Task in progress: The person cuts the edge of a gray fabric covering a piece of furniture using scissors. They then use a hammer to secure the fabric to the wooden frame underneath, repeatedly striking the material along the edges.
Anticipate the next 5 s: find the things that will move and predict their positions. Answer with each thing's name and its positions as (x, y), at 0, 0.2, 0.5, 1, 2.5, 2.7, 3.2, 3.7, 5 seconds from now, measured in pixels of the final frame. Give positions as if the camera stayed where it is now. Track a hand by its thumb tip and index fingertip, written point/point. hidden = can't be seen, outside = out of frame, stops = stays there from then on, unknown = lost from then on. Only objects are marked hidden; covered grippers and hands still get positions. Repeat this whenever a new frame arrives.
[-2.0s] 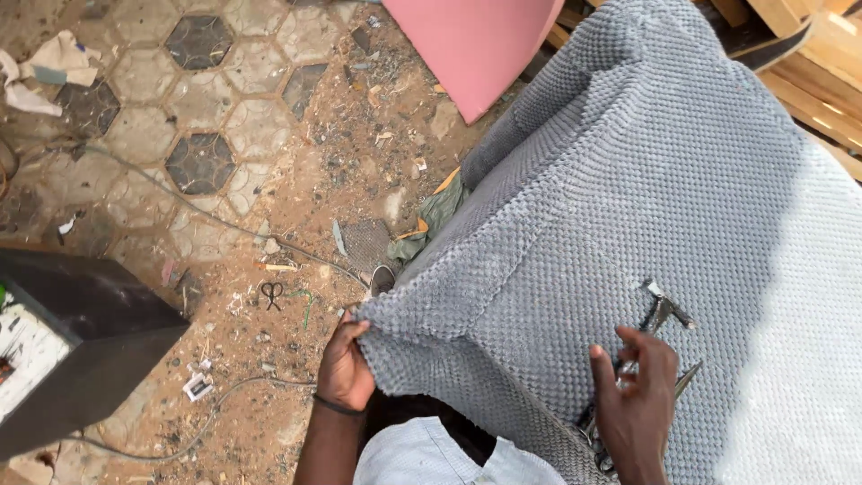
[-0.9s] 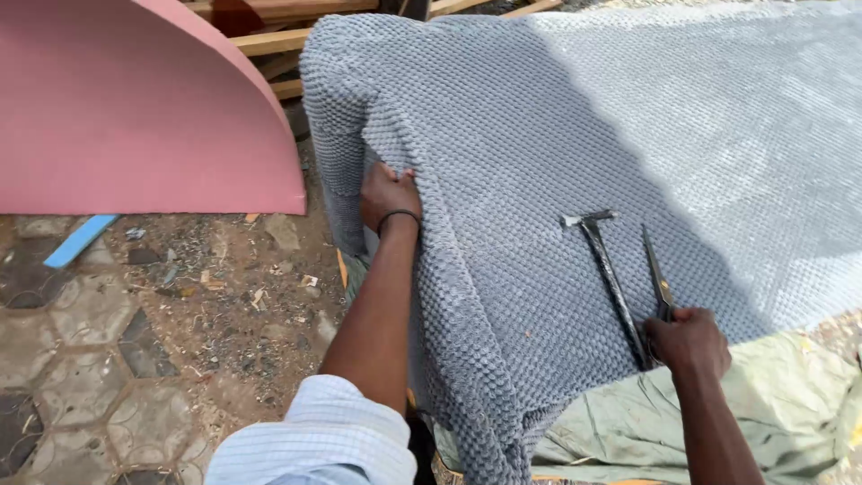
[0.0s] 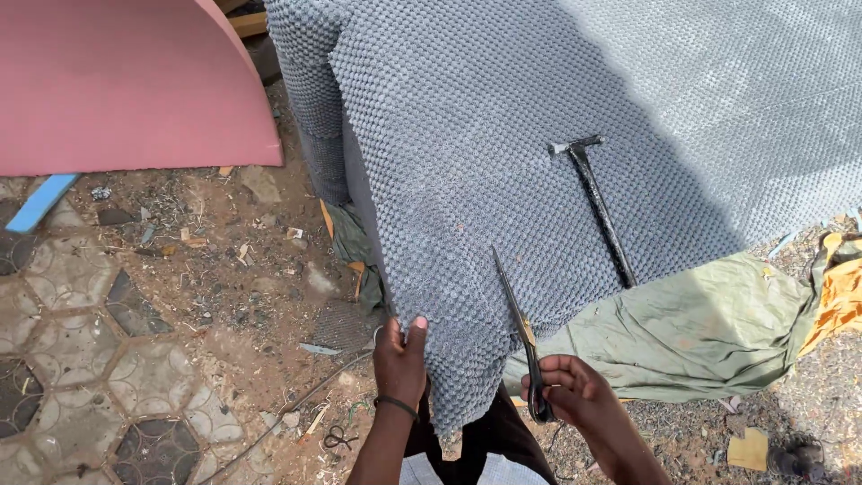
black-handled scissors: (527, 337) (529, 365) (544, 381) (535, 454) outside outside outside (436, 451) (384, 309)
gray textured fabric cover: (559, 148) (558, 163) (564, 176) (574, 193) (565, 236) (561, 241) (558, 231) (551, 207) (532, 158)
left hand: (420, 319)/(410, 324) (416, 320)/(424, 324) (411, 332)/(388, 328) (435, 386)/(425, 389) (438, 410)/(426, 403) (437, 412)/(426, 418) (427, 428)/(413, 442) (409, 427)/(400, 413) (373, 414)/(362, 420)
right hand: (547, 386)/(538, 367) (536, 426)/(537, 401) (535, 421)/(542, 424) outside outside outside outside (429, 456)/outside (393, 322)/(407, 349)

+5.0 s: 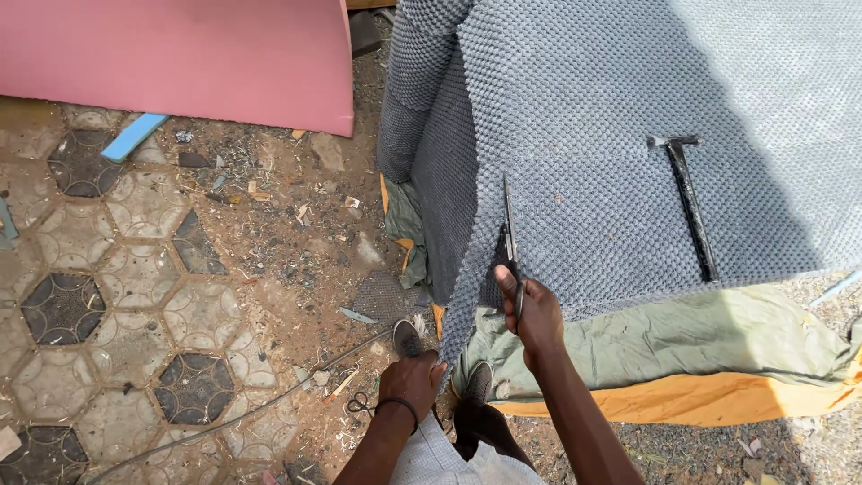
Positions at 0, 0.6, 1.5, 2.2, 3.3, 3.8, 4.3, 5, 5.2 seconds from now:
black-handled scissors: (512, 251) (508, 226) (507, 198) (502, 147) (494, 60) (501, 34) outside (763, 191) (808, 210)
gray textured fabric cover: (640, 148) (637, 136) (644, 102) (639, 67) (638, 43) (638, 45) (635, 50) (710, 62) (742, 79)
narrow gray fabric strip: (465, 290) (455, 264) (471, 221) (472, 203) (463, 189) (461, 182) (415, 230) (381, 271) (381, 271)
left hand: (444, 365)/(432, 369) (419, 352)/(408, 356) (485, 166)/(472, 185) (476, 169)/(471, 179) (461, 165)/(447, 163) (450, 170)/(437, 170) (418, 217)/(411, 216) (523, 161)/(508, 152) (516, 168)/(508, 161)
right hand: (500, 272)/(508, 300) (504, 251)/(499, 263) (489, 217)/(497, 254) (489, 164)/(498, 199) (492, 68)/(495, 107) (505, 41)/(502, 84) outside/(495, 34) (740, 229)/(747, 236) (781, 246)/(795, 261)

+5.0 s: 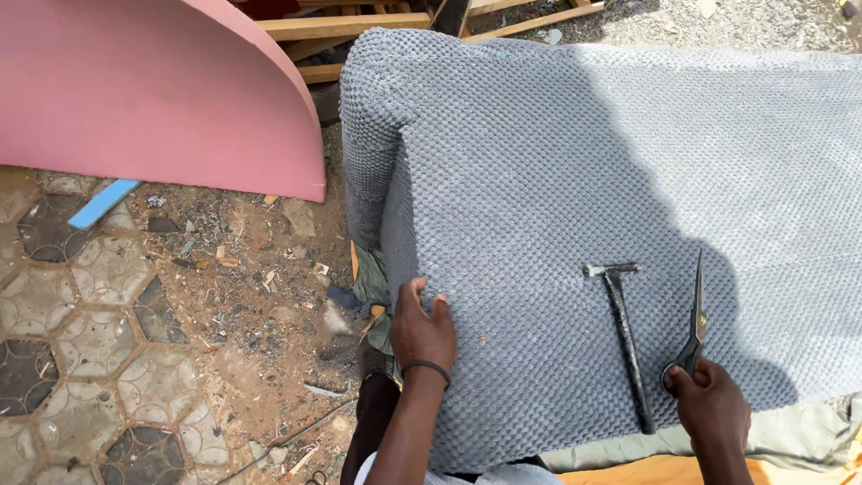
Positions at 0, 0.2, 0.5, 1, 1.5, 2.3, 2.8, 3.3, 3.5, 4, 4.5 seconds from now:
black-handled scissors: (698, 327) (751, 341) (758, 337) hidden hidden hidden hidden hidden hidden hidden hidden
gray textured fabric cover: (599, 242) (640, 252) (661, 245) (584, 217) (533, 164) (539, 165) (547, 173) (538, 169) (550, 171) (565, 172) (546, 174)
left hand: (439, 296)/(426, 282) (434, 299)/(428, 288) (475, 289)/(452, 292) (468, 232)/(434, 207) (454, 193)/(450, 190) (465, 198)/(440, 201) (457, 202)/(458, 223) (450, 206)/(449, 228) (465, 220)/(451, 238) (471, 238)/(466, 262) (448, 240)/(450, 265)
right hand: (674, 369)/(684, 373) (725, 380)/(741, 395) (734, 356)/(763, 346) (475, 156)/(459, 153) (438, 115)/(432, 131) (427, 117)/(401, 97) (425, 133)/(412, 108) (415, 156)/(411, 122) (413, 158)/(413, 122) (411, 160)/(414, 122) (406, 164)/(423, 123)

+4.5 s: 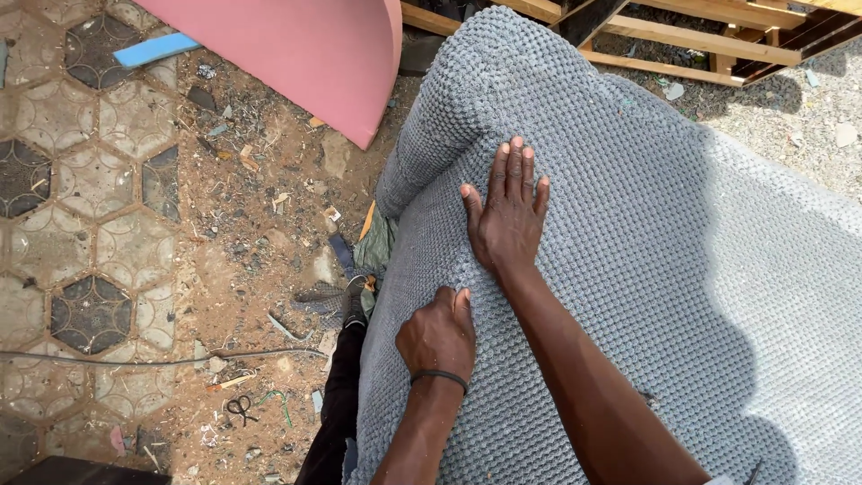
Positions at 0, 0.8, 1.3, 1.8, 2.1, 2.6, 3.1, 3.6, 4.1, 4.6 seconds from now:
black metal hammer: (604, 422) (607, 423) (579, 389) (550, 354) (530, 326) (517, 317) (522, 341) (528, 403) (534, 425) (529, 412)
gray textured fabric cover: (613, 296) (647, 331) (634, 317) (633, 311) (629, 309) (618, 305) (611, 326) (580, 346) (631, 374) (608, 377)
left hand: (465, 289)/(454, 313) (449, 285)/(442, 313) (453, 279)/(443, 309) (452, 282)/(442, 312) (452, 286)/(444, 313) (452, 283)/(446, 312) (458, 364)/(433, 338) (405, 463)/(381, 456) (414, 469)/(393, 460) (397, 456)/(361, 476)
right hand: (461, 186)/(501, 148) (599, 471)/(608, 457) unknown

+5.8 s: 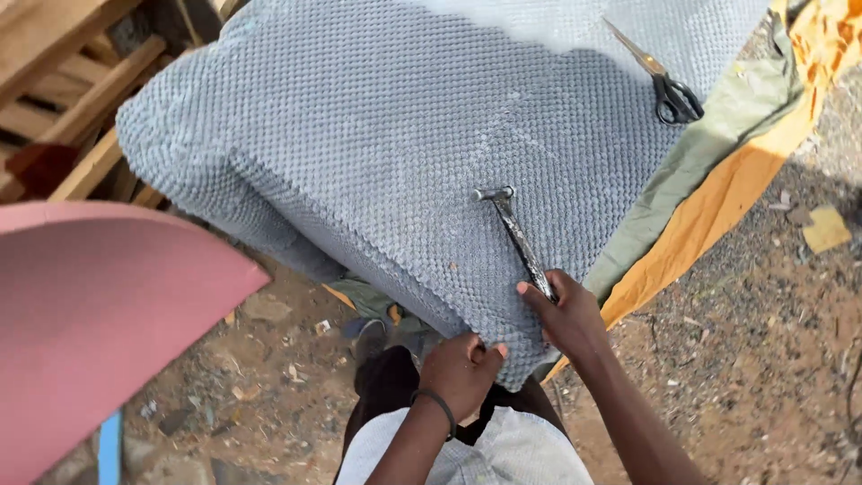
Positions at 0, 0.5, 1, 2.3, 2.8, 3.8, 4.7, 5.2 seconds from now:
black metal hammer: (519, 241) (557, 401) (548, 401) (566, 424) (592, 394) (583, 382) (575, 403) (587, 393)
gray textured fabric cover: (424, 148) (441, 170) (473, 195) (543, 182) (523, 168) (514, 171) (512, 161) (517, 164)
left hand: (505, 347)/(476, 369) (471, 365)/(511, 340) (487, 363)/(522, 355) (496, 340)/(511, 342) (483, 339)/(501, 326) (475, 335)/(489, 333) (482, 320)/(479, 332) (480, 350)/(497, 336)
right hand: (521, 284)/(559, 301) (528, 388)/(510, 392) (514, 381)/(510, 379) (538, 402)/(519, 396) (552, 365)/(552, 376) (541, 360)/(527, 376) (528, 372)/(520, 382) (536, 373)/(532, 379)

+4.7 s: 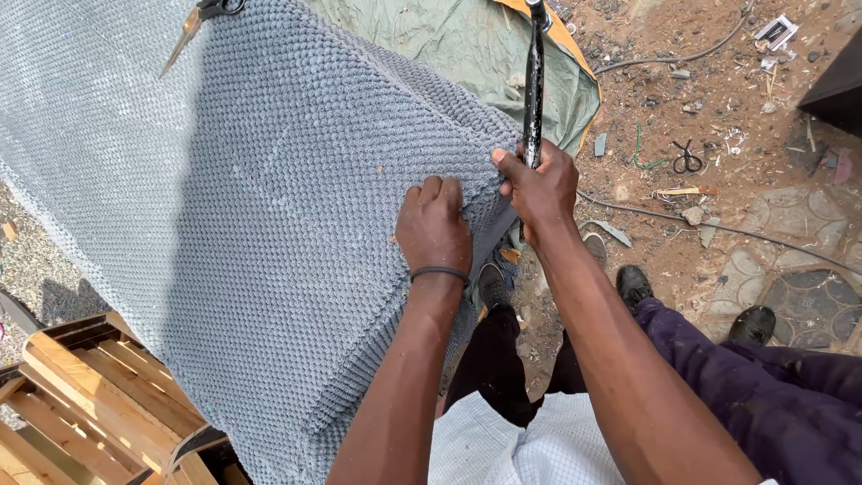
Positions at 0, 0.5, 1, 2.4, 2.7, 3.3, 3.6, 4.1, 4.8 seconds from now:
black metal hammer: (533, 97) (519, 84) (498, 75) (533, 86) (535, 97) (539, 110) (514, 95) (519, 88) (514, 114)
gray textured fabric cover: (256, 189) (258, 183) (252, 179) (253, 187) (248, 183) (275, 156) (273, 149) (248, 172) (235, 180)
left hand: (446, 201)/(454, 208) (476, 206)/(456, 189) (457, 173)/(451, 169) (470, 198)/(475, 195) (466, 180)/(465, 166) (466, 142)/(436, 101) (475, 140)/(441, 95) (490, 140)/(445, 93) (496, 150)/(427, 121)
right hand: (498, 153)/(510, 162) (497, 145)/(504, 149) (473, 131)/(486, 142) (507, 145)/(516, 149) (505, 147)/(518, 154) (504, 146)/(512, 158) (493, 119)/(511, 151) (500, 131)/(520, 137) (491, 152)/(506, 164)

